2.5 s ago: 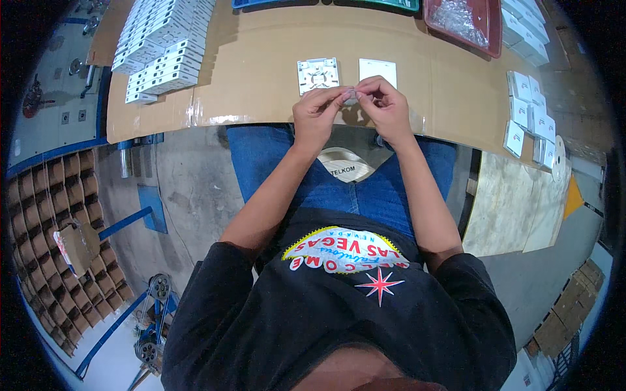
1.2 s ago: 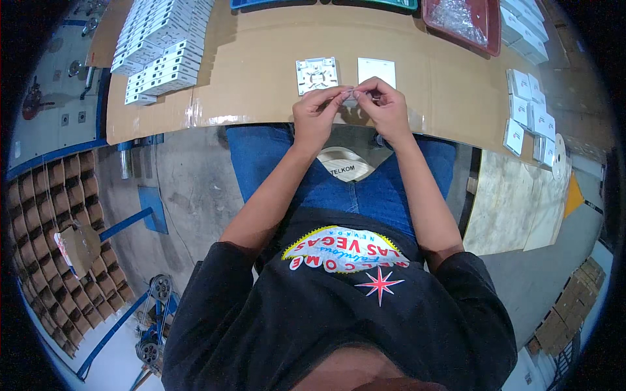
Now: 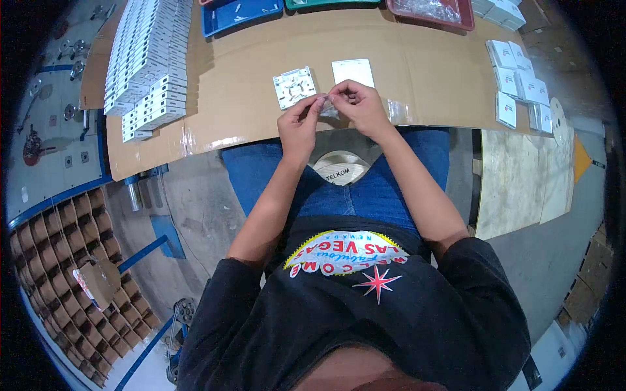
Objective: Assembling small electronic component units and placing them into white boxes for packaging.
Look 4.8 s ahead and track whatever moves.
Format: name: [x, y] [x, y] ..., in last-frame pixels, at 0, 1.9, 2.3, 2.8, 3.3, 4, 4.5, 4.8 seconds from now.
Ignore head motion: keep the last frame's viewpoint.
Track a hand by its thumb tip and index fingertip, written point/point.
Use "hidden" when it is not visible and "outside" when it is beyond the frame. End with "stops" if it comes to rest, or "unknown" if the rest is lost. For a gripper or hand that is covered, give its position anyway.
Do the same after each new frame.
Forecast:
right hand: [330, 99]/[329, 96] [331, 100]/[331, 98] [331, 99]/[331, 97] [330, 101]/[329, 99] [332, 99]/[331, 98] [332, 96]/[333, 96] [337, 97]/[335, 96] [343, 97]/[340, 94]

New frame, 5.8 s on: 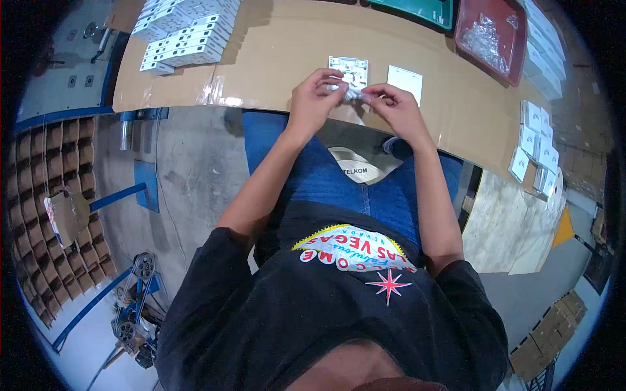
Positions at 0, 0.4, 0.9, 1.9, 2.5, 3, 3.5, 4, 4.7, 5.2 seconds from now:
small clear plastic bag of parts: [353, 93] [345, 77] [345, 80] stops
left hand: [346, 90]/[341, 77] [337, 75]/[337, 70] [336, 82]/[334, 76] [340, 87]/[335, 80] [346, 94]/[338, 79] [348, 95]/[341, 75] [356, 102]/[326, 54] [359, 101]/[329, 60] stops
right hand: [367, 100]/[362, 94] [358, 82]/[356, 77] [359, 87]/[356, 82] [361, 87]/[356, 81] [361, 88]/[360, 83] [361, 87]/[361, 82] [368, 33]/[370, 29] outside outside outside

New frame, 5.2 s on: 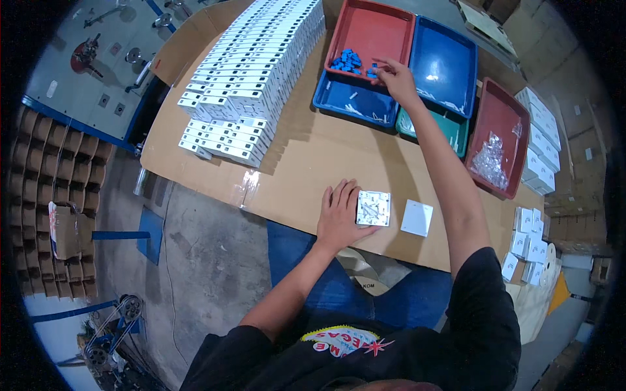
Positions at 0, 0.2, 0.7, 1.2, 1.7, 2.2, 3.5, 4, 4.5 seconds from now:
small blue connector: [375, 67] [389, 101] [402, 200] [404, 215] [404, 214] [409, 218] [368, 192] stops
right hand: [374, 69]/[371, 61] [388, 110]/[388, 93] [413, 209]/[393, 194] [418, 223]/[394, 206] [417, 223]/[403, 202] [423, 219]/[406, 205] [369, 200]/[372, 186] stops

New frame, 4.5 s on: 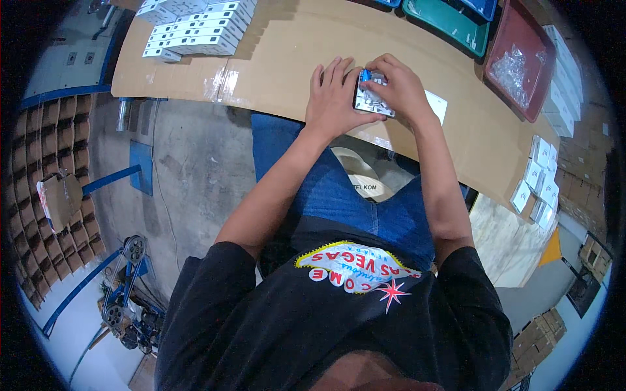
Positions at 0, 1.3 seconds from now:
right hand: [367, 83]/[370, 71] [359, 106]/[368, 77]

